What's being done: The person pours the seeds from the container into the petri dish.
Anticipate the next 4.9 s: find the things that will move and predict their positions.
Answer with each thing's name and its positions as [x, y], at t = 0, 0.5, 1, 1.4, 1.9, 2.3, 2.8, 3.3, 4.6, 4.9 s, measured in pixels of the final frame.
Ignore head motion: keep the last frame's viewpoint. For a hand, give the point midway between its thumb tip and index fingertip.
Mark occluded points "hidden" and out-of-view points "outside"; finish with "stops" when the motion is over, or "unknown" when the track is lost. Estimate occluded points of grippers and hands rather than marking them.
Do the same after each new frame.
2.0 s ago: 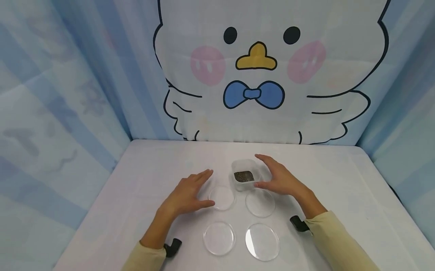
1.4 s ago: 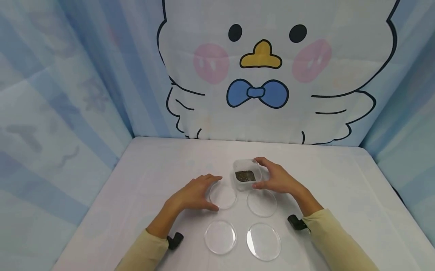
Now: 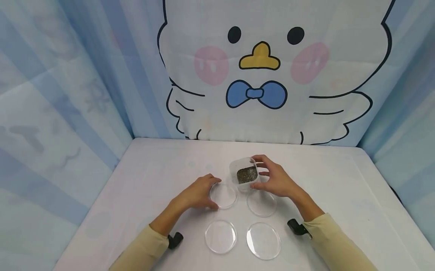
square clear plastic seed container: [244, 173] [244, 173] [244, 173] [244, 175] [242, 177] [240, 177] [238, 178] [238, 178] [232, 177] [231, 176]
right hand: [252, 171] [250, 171] [249, 172] [246, 174] [244, 175] [242, 175] [240, 177] [239, 178] [234, 181] [233, 181]

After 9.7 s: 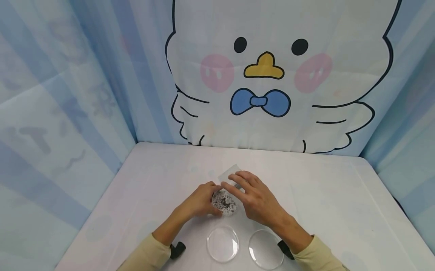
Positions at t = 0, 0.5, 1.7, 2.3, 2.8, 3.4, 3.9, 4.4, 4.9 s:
square clear plastic seed container: [232, 180] hidden [232, 178] [232, 178] [238, 178] [252, 177] [258, 174] stops

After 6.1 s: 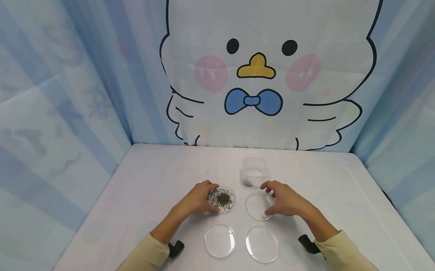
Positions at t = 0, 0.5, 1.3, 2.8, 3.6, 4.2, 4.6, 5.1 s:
clear round petri dish lid: [259, 207] [259, 207] [260, 207] [266, 202] [265, 200] [251, 198] [242, 199] [232, 201]
right hand: [263, 200] [262, 207] [263, 208] [267, 199] [263, 197] [250, 197] [242, 199] [235, 200]

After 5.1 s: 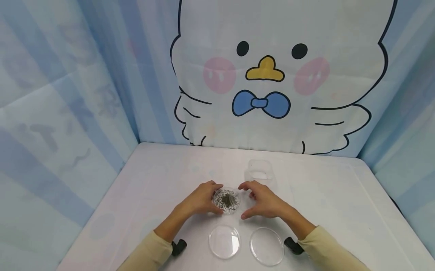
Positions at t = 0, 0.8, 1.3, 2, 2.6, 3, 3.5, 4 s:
clear round petri dish lid: [238, 202] [227, 201] stops
left hand: [224, 198] [214, 197] [213, 197] [216, 214] [226, 233] [228, 238] stops
right hand: [241, 201] [228, 202] [224, 203] [236, 195] [262, 173] [268, 168] [266, 171] [268, 176]

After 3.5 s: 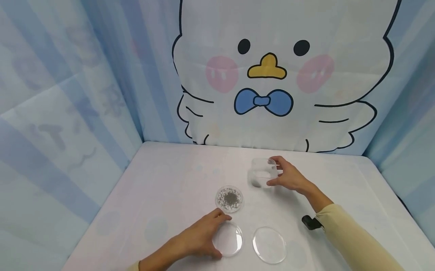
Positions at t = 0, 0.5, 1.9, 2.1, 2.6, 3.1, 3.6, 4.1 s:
square clear plastic seed container: [263, 173] [266, 178] [252, 207] [251, 210] [247, 214] [245, 216] [242, 215] [238, 214]
right hand: [269, 170] [270, 174] [255, 205] [254, 208] [248, 214] [246, 215] [244, 218] [241, 220]

